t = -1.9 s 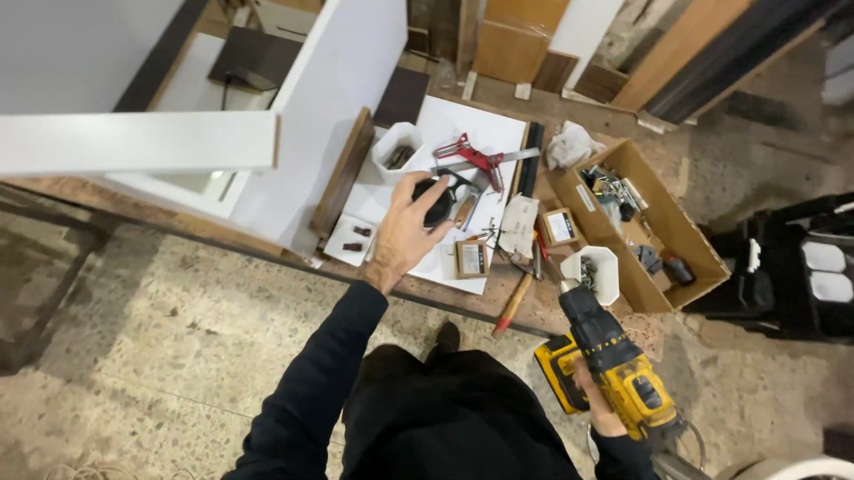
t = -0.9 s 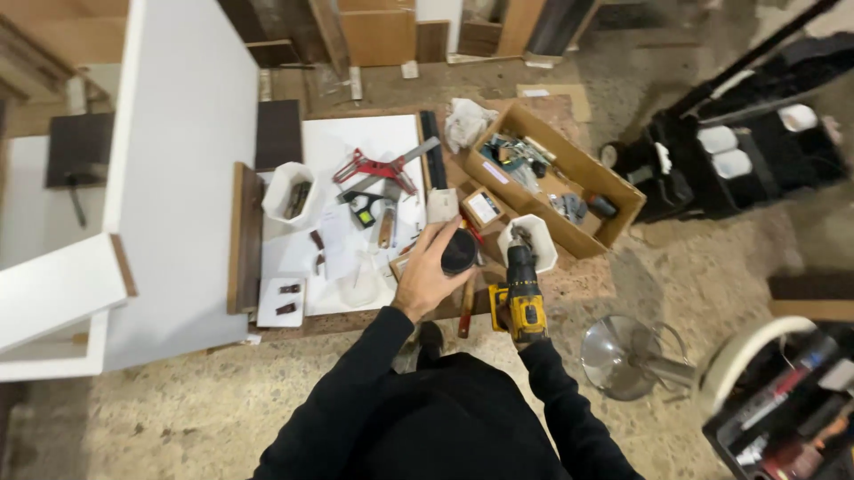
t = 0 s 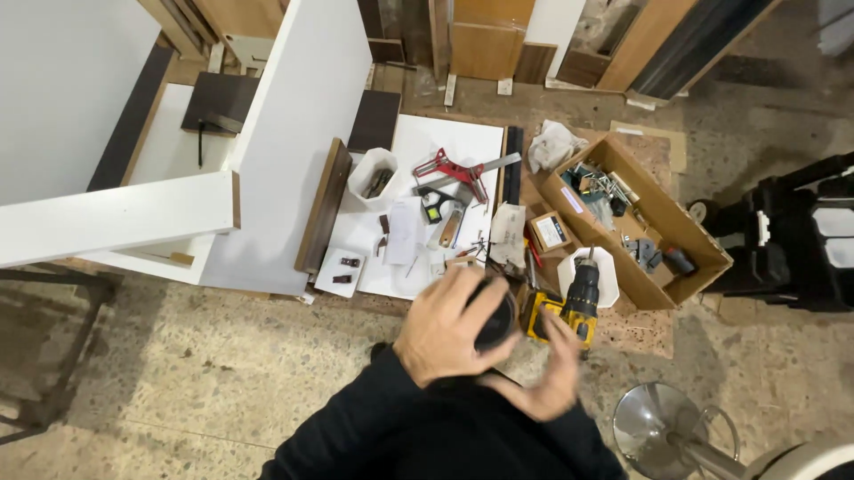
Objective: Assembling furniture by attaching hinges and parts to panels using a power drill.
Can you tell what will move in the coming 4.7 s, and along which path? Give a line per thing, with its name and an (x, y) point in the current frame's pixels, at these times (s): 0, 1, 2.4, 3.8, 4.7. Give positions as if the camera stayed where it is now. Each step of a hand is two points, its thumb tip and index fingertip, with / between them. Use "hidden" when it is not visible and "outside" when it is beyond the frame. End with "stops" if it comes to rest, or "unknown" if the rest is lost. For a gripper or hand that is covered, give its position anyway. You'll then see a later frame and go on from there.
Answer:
tall clear plastic jar: (483, 320) (509, 261) (480, 247) (443, 210) (443, 210)
round black jar lid: (488, 315) (427, 270) (412, 271) (411, 293) (419, 276)
left hand: (515, 333)/(502, 277) (403, 245)/(439, 253) (389, 250)/(416, 252) (396, 283)/(407, 278) (414, 287)/(415, 269)
right hand: (502, 367)/(551, 325) (500, 291)/(458, 231) (471, 273)/(481, 219) (448, 249)/(479, 207) (459, 339)/(460, 324)

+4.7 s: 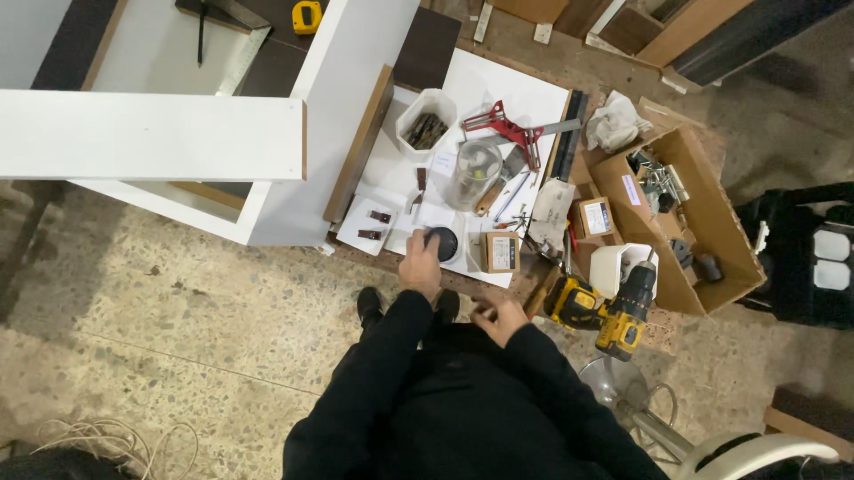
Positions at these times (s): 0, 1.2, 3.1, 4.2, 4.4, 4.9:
yellow and black cordless drill: (614, 313) (614, 313) hidden (304, 324) (281, 319) outside
small metal screw: hidden hidden hidden (49, 229) (79, 224) (196, 156)
left hand: (433, 256)/(437, 237) (460, 255)/(458, 253) (376, 311)/(381, 304) (99, 238)/(81, 222) (112, 231)/(99, 205) (253, 121)/(254, 117)
right hand: (475, 316)/(475, 300) (564, 386)/(565, 374) unknown

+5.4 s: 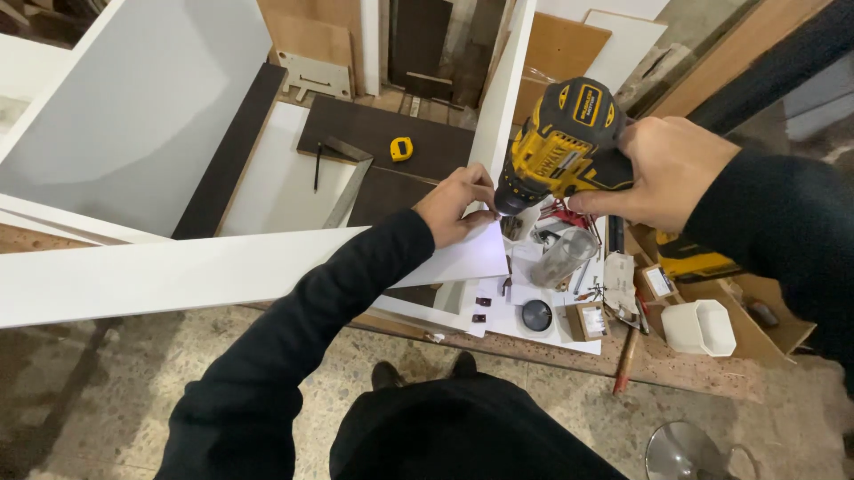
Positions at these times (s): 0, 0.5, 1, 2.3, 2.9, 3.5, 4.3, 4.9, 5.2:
yellow and black cordless drill: (571, 149) (567, 151) (566, 149) (565, 158) (567, 158) (566, 156) (566, 159) (564, 162) (553, 166)
left hand: (489, 220)/(495, 213) (488, 221)/(496, 215) (487, 221)/(498, 215) (474, 293)/(465, 224) stops
right hand: (571, 213)/(610, 180) (573, 212)/(609, 180) (571, 211)/(579, 166) (570, 219)/(566, 164) (575, 218)/(571, 166) (578, 216)/(574, 164) (581, 216)/(574, 169) (579, 216)/(575, 167) (562, 225)/(559, 179)

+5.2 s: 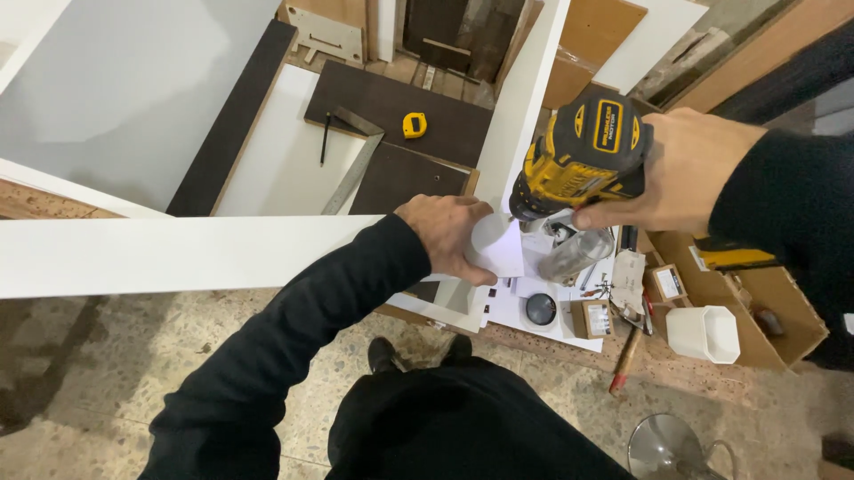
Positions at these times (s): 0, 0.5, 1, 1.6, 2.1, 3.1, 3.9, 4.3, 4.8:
yellow and black cordless drill: (584, 160) (589, 159) (583, 151) (575, 149) (578, 148) (606, 199) (601, 203) (604, 212) (584, 209)
left hand: (487, 292)/(479, 216) (487, 293)/(479, 216) (488, 275)/(487, 207) (497, 217)/(511, 200) (503, 219)/(500, 209) (505, 268)/(518, 262) (505, 268)/(518, 262) (489, 293)/(509, 229) (469, 284)/(481, 212)
right hand: (588, 225)/(588, 173) (582, 226)/(581, 176) (578, 224)/(579, 177) (580, 221)/(591, 168) (585, 222)/(596, 180) (609, 270)/(620, 221) (608, 273)/(621, 221) (608, 282)/(604, 216) (598, 275)/(587, 220)

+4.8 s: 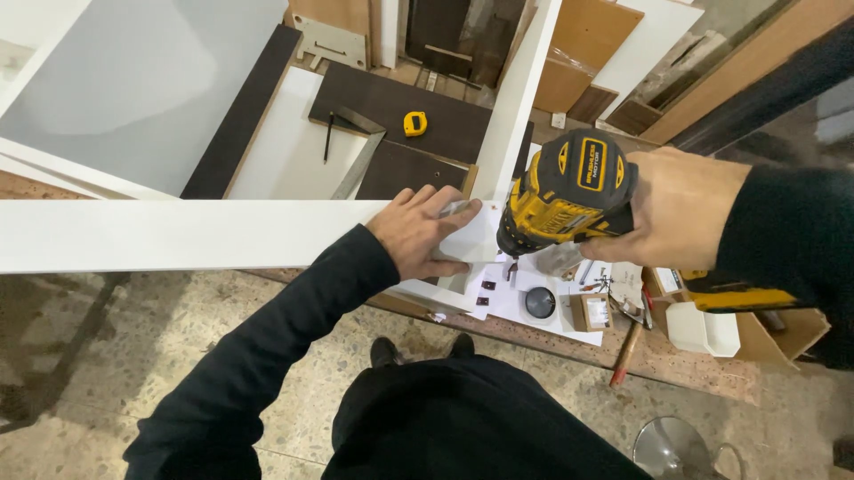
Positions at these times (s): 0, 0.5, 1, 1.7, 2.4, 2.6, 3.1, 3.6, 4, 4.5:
yellow and black cordless drill: (571, 195) (555, 203) (576, 205) (575, 207) (566, 207) (562, 210) (559, 209) (558, 208) (564, 203) (609, 212)
left hand: (464, 272)/(475, 202) (453, 273)/(469, 205) (453, 272)/(469, 203) (454, 274)/(468, 204) (454, 273)/(466, 203) (451, 274)/(465, 204) (450, 274)/(466, 204) (451, 271)/(467, 202) (484, 265)/(489, 246) (491, 255)/(492, 241)
right hand: (585, 257)/(575, 207) (578, 256)/(570, 220) (679, 262)/(657, 218) (698, 254)/(679, 212) (578, 257)/(575, 219) (579, 259)/(571, 218) (563, 264)/(554, 206) (569, 267)/(562, 216) (562, 268)/(562, 211) (589, 288)/(593, 225)

